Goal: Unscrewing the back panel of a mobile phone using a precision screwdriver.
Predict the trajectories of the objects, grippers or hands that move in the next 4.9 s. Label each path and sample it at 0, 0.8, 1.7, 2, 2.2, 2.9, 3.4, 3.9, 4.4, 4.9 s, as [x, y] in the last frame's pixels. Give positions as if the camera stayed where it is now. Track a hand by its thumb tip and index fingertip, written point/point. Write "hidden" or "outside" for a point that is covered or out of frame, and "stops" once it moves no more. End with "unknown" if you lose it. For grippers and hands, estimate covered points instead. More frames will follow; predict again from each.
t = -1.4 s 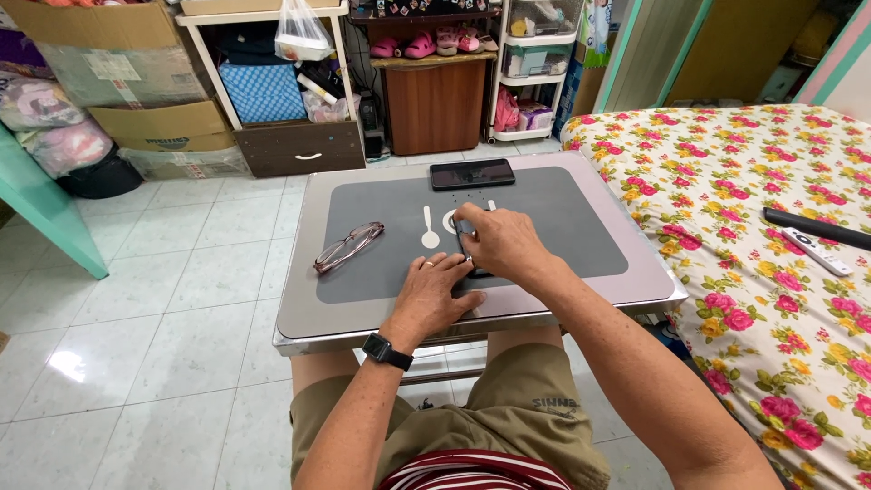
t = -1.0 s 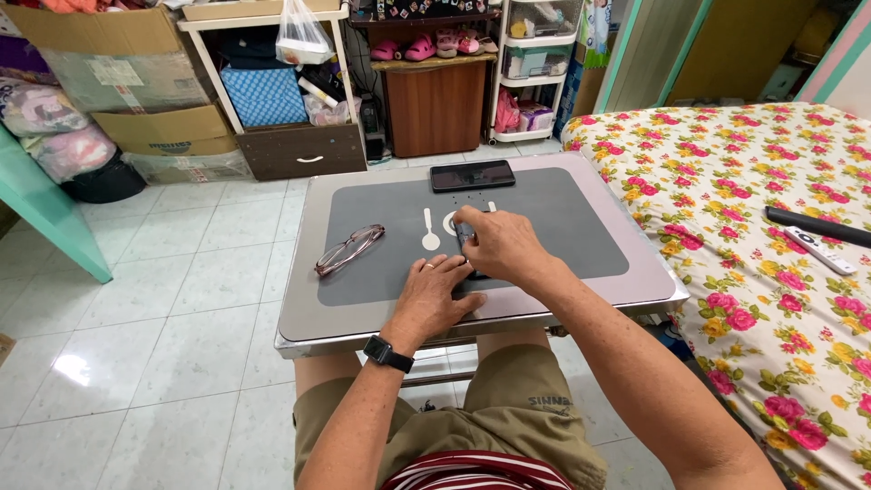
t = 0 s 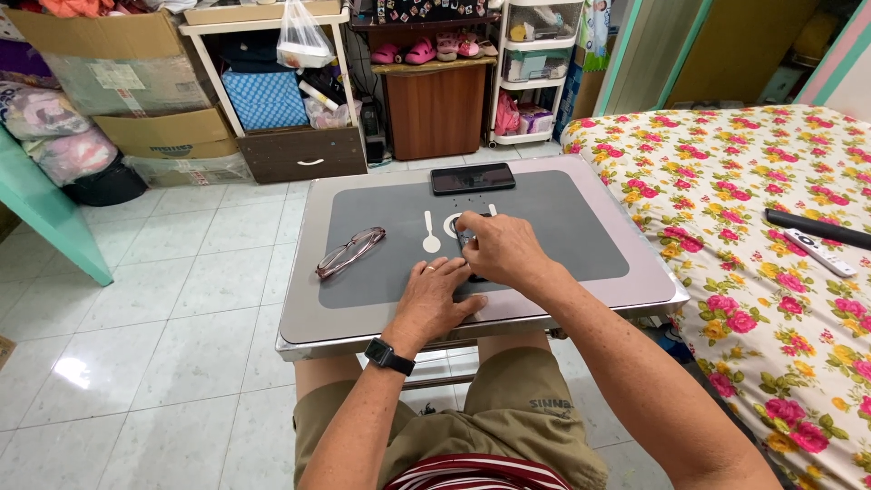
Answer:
left hand: [489, 299]/[476, 269] [490, 292]/[471, 234] [489, 293]/[468, 235] [488, 293]/[467, 237] [488, 293]/[466, 235] [486, 299]/[475, 273] [485, 299]/[474, 274] [486, 300]/[475, 272] [488, 300]/[476, 271] [499, 304]/[482, 265]

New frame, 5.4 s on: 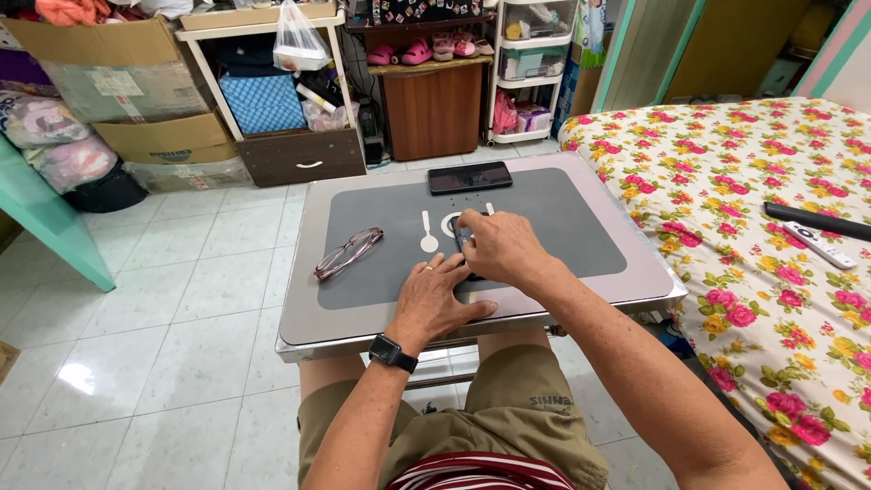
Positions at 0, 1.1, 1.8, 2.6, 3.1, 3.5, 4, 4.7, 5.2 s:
left hand: [499, 306]/[481, 262] [494, 306]/[477, 268] [492, 307]/[474, 269] [489, 305]/[473, 269] [490, 305]/[474, 269] [489, 305]/[474, 268] [495, 297]/[467, 234] [496, 295]/[467, 229] [487, 300]/[465, 269]
right hand: [470, 243]/[463, 227] [464, 239]/[454, 222] [468, 246]/[450, 228] [463, 244]/[453, 227] [462, 245]/[455, 226] [459, 241]/[457, 226] [463, 247]/[458, 244] [467, 245]/[463, 247] [464, 241]/[457, 235]

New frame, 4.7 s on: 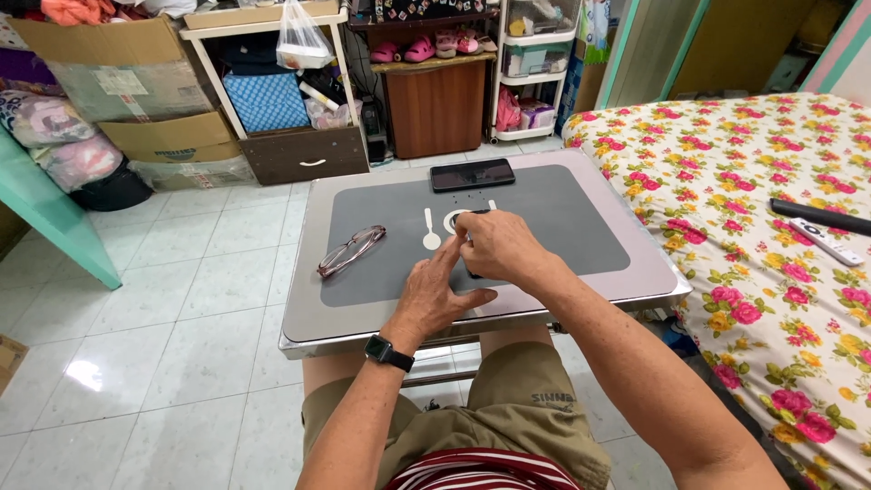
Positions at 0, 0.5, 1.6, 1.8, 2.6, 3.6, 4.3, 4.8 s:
left hand: [499, 293]/[469, 227] [489, 298]/[468, 267] [489, 299]/[473, 268] [489, 299]/[474, 267] [487, 299]/[473, 266] [412, 278]/[440, 270] [443, 282]/[467, 274] [462, 288]/[473, 263]
right hand: [469, 243]/[466, 245] [467, 239]/[460, 233] [472, 244]/[450, 230] [466, 239]/[455, 226] [468, 235]/[462, 220] [473, 233]/[463, 218] [481, 233]/[457, 215] [480, 237]/[453, 222]

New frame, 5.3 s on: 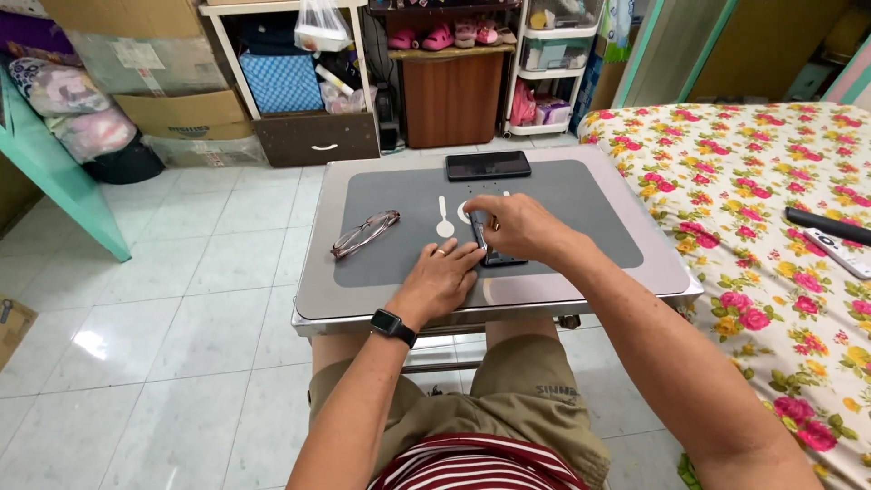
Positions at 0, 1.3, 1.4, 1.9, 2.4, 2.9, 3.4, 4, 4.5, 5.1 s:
right hand: [489, 228]/[465, 208] [484, 226]/[472, 211] [483, 227]/[473, 210] [482, 224]/[473, 207] [486, 223]/[478, 209] [487, 223]/[477, 212] [486, 223]/[475, 214] [484, 227]/[486, 228] [485, 224]/[486, 229] [485, 232]/[470, 213]

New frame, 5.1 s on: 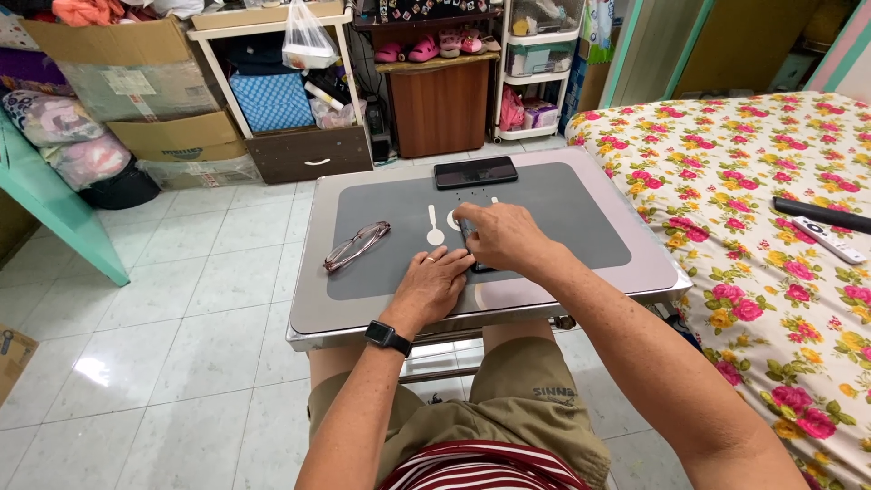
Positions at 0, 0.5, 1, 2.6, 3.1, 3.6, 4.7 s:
right hand: [475, 239]/[459, 221] [473, 238]/[457, 216] [473, 236]/[457, 226] [475, 232]/[467, 220] [479, 227]/[471, 218] [480, 227]/[473, 217] [479, 217]/[470, 214]

